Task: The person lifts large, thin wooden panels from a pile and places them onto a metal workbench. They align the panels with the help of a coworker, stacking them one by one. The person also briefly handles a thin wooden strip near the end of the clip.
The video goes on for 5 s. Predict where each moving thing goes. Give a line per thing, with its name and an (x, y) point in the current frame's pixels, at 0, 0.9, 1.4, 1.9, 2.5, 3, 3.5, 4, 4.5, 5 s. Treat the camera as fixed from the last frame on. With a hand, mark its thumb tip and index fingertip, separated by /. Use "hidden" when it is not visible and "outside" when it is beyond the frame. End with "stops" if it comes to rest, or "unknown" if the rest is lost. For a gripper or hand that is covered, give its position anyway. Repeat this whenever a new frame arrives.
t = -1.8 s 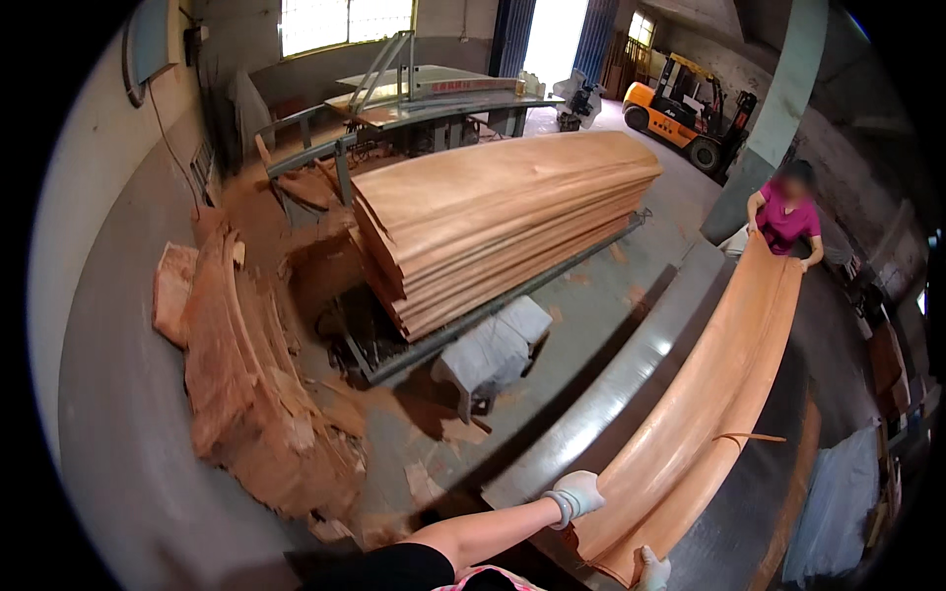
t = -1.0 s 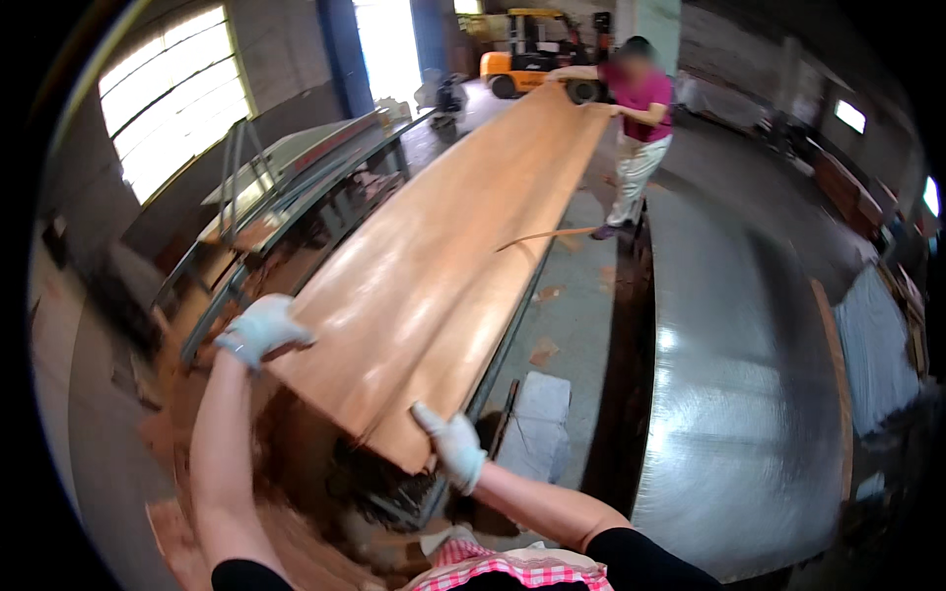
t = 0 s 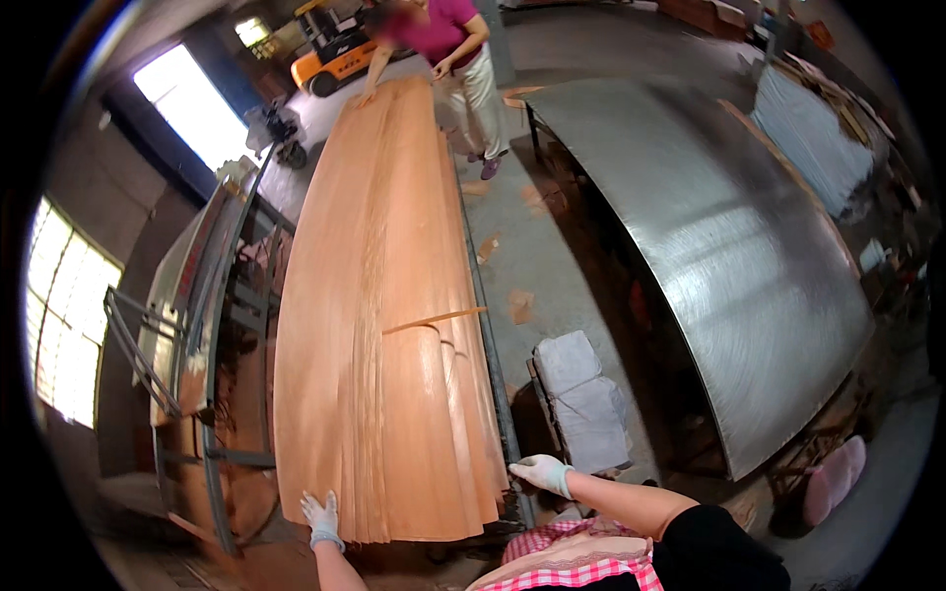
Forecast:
folded veneer sheets with a loose sliver: (387, 273) (446, 300) (446, 300) (446, 300) (446, 300) (397, 279) (386, 282) (406, 275) (395, 274) (404, 274)
left hand: (330, 493)/(301, 492) (126, 421)/(134, 407) (555, 464)/(562, 460) (548, 500)/(550, 495) (412, 535)/(423, 513) (371, 496)/(386, 489) (374, 498)/(388, 498) (381, 494)/(394, 490) (376, 499)/(391, 505) (380, 498)/(393, 504)
right hand: (509, 469)/(513, 473) (695, 471)/(689, 476) (716, 476)/(707, 483) (677, 483)/(668, 488) (722, 475)/(715, 481) (567, 451)/(555, 458) (583, 463)/(576, 470) (433, 550)/(373, 501) (497, 442)/(480, 428) (518, 436)/(502, 428)

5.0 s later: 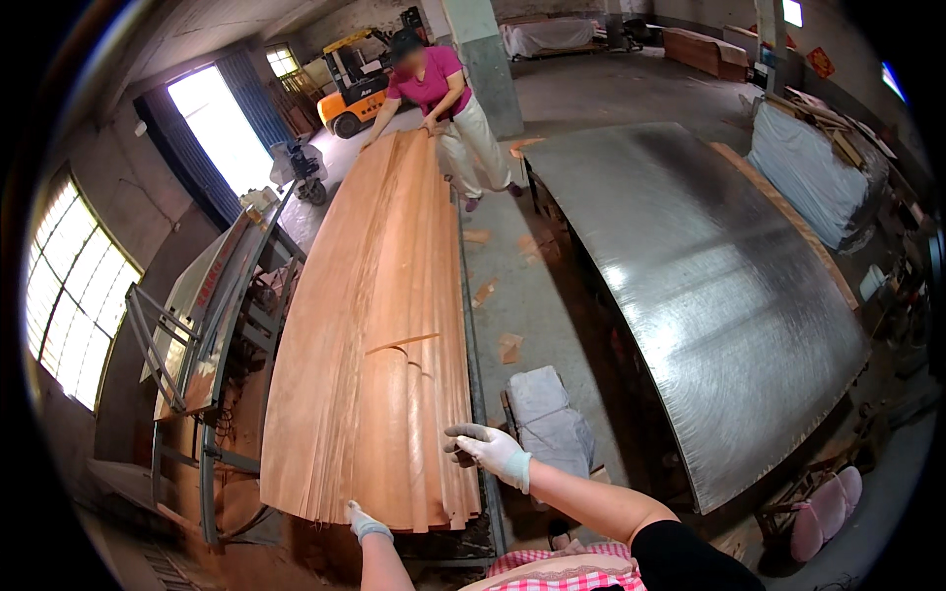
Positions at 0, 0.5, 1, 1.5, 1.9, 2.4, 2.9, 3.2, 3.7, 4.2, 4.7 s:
folded veneer sheets with a loose sliver: (377, 298) (381, 298) (381, 293) (391, 292) (389, 292) (415, 291) (453, 196) stops
left hand: (350, 499)/(363, 509) (348, 498)/(363, 506) (347, 499)/(362, 509) (351, 497)/(363, 510) (350, 499)/(361, 509) (345, 514)/(355, 530) (525, 537)/(529, 541) (518, 425)/(504, 422) (705, 512)/(710, 496) (702, 470)/(700, 473) (740, 418)/(737, 419)
right hand: (459, 439)/(448, 433) (474, 441)/(463, 436) (475, 438)/(464, 435) (489, 441)/(480, 437) (497, 440)/(487, 437) (595, 459)/(586, 456) (700, 479)/(692, 476) (752, 483)/(746, 480) (753, 504)/(748, 499) (826, 484)/(821, 481) (851, 424)/(846, 420)

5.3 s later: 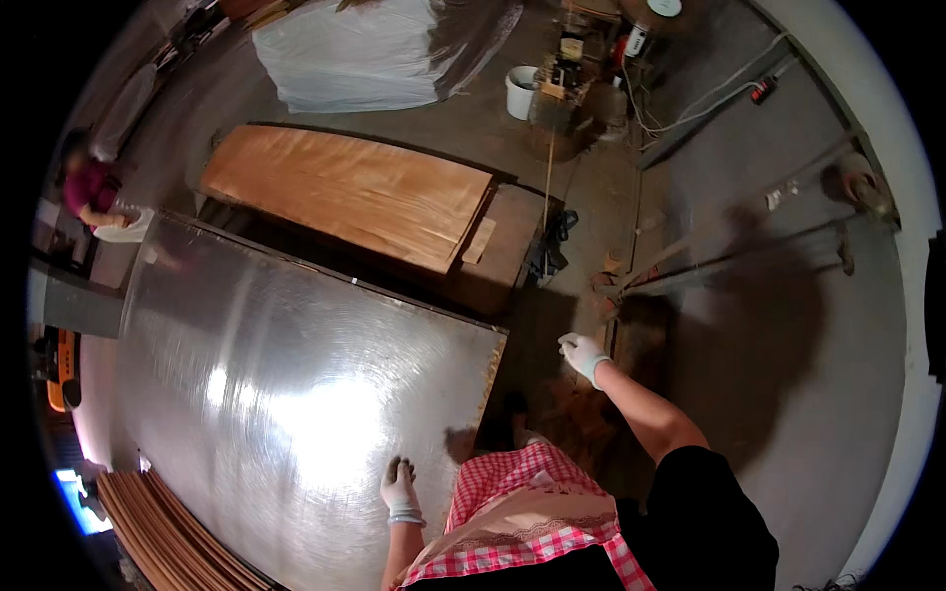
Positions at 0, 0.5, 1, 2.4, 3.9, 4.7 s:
wide folded bundle of veneer sheets: (347, 189) (347, 189) (389, 196) (320, 206) (271, 472) (293, 488)
left hand: (401, 463)/(398, 455) (443, 301)/(430, 296) (436, 263)/(424, 280) (382, 278)/(374, 289) (389, 557)/(393, 573) (394, 568)/(380, 570)
right hand: (562, 344)/(559, 344) (541, 256)/(540, 259) (487, 182)/(497, 168) (466, 197)/(463, 195) (426, 495)/(402, 484) (436, 546)/(401, 522)

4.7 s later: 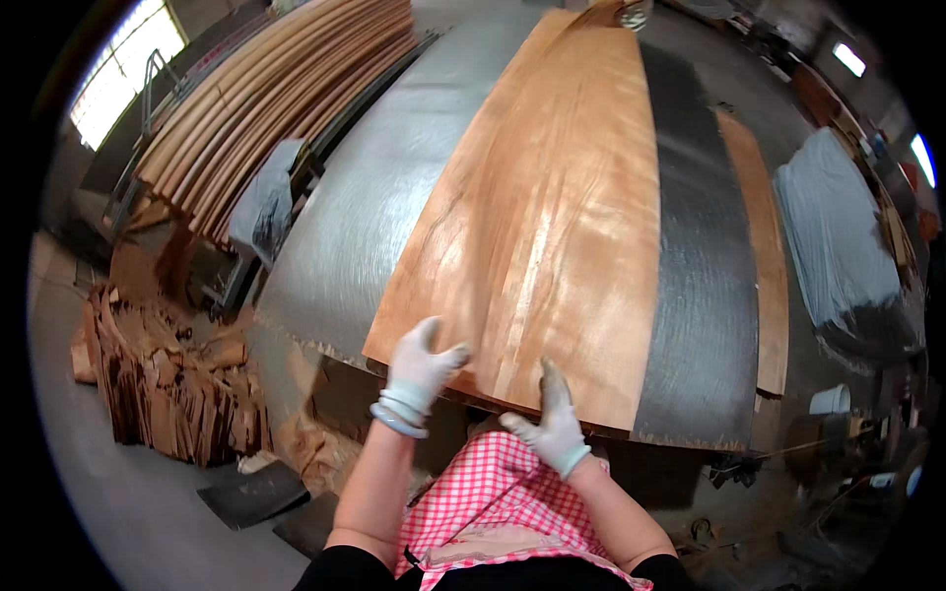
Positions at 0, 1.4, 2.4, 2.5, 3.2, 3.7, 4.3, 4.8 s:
wide folded bundle of veneer sheets: (544, 199) (656, 214) (663, 255) (664, 254) (687, 270) (681, 247) (653, 220) (585, 168)
left hand: (461, 349)/(439, 321) (694, 391)/(685, 368) (384, 309)/(376, 309) (381, 308)/(373, 308) (415, 322)/(409, 319) (426, 330)/(416, 324) (448, 341)/(437, 341) (422, 335)/(419, 329)
right hand: (506, 419)/(549, 364) (709, 407)/(705, 405) (724, 418)/(715, 422) (721, 416)/(716, 419) (734, 435)/(753, 439) (677, 389)/(680, 388) (628, 413)/(630, 414) (570, 330)/(578, 320)

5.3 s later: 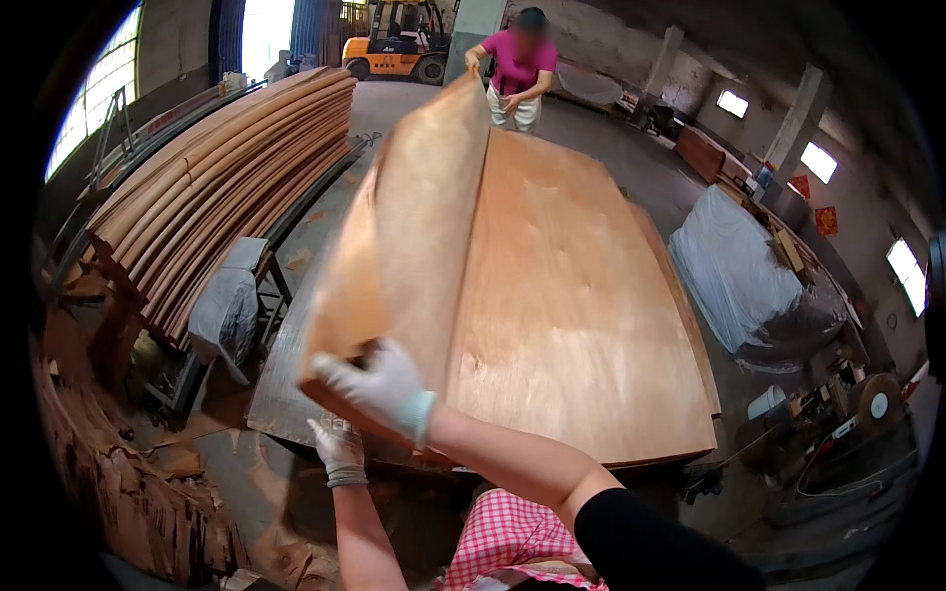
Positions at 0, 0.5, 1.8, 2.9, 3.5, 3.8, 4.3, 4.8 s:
wide folded bundle of veneer sheets: (480, 273) (436, 302) (597, 343) (479, 288) stops
left hand: (309, 415)/(328, 390) (304, 420)/(307, 424) (295, 413)/(295, 420) (378, 402)/(354, 387) (346, 409)/(317, 397) (427, 407)/(404, 388) (436, 419)/(415, 400) (426, 422)/(406, 400)
right hand: (326, 382)/(333, 360) (513, 431)/(505, 426) (665, 453)/(660, 458) (563, 432)/(572, 408) (560, 433)/(570, 409) (563, 432)/(573, 409) (561, 434)/(571, 410) (556, 434)/(564, 414)

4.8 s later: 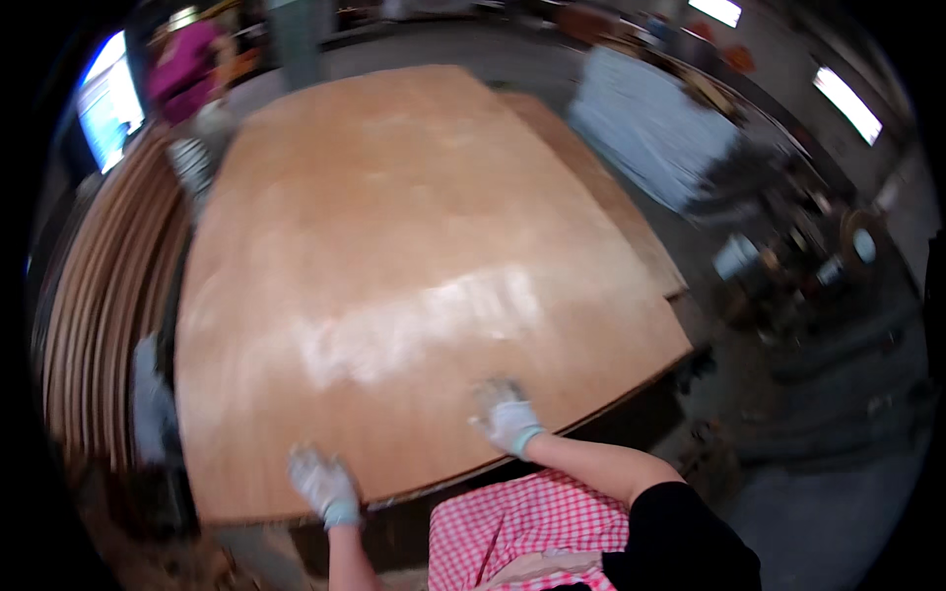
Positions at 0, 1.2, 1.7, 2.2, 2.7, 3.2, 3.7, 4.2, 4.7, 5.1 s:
left hand: (336, 456)/(308, 442) (490, 404)/(470, 372) (599, 379)/(591, 348) (605, 374)/(597, 345) (602, 377)/(595, 347) (605, 375)/(601, 347) (643, 417)/(637, 401) (653, 449)/(647, 443) (652, 459)/(649, 453) (656, 456)/(663, 447)
right hand: (478, 416)/(481, 387) (653, 460)/(650, 452) (640, 464)/(637, 461) (585, 493)/(583, 492) (591, 486)/(588, 487) (589, 477)/(592, 477) (586, 485)/(592, 485) (662, 425)/(660, 429) (666, 413)/(661, 417) (682, 414)/(676, 418)

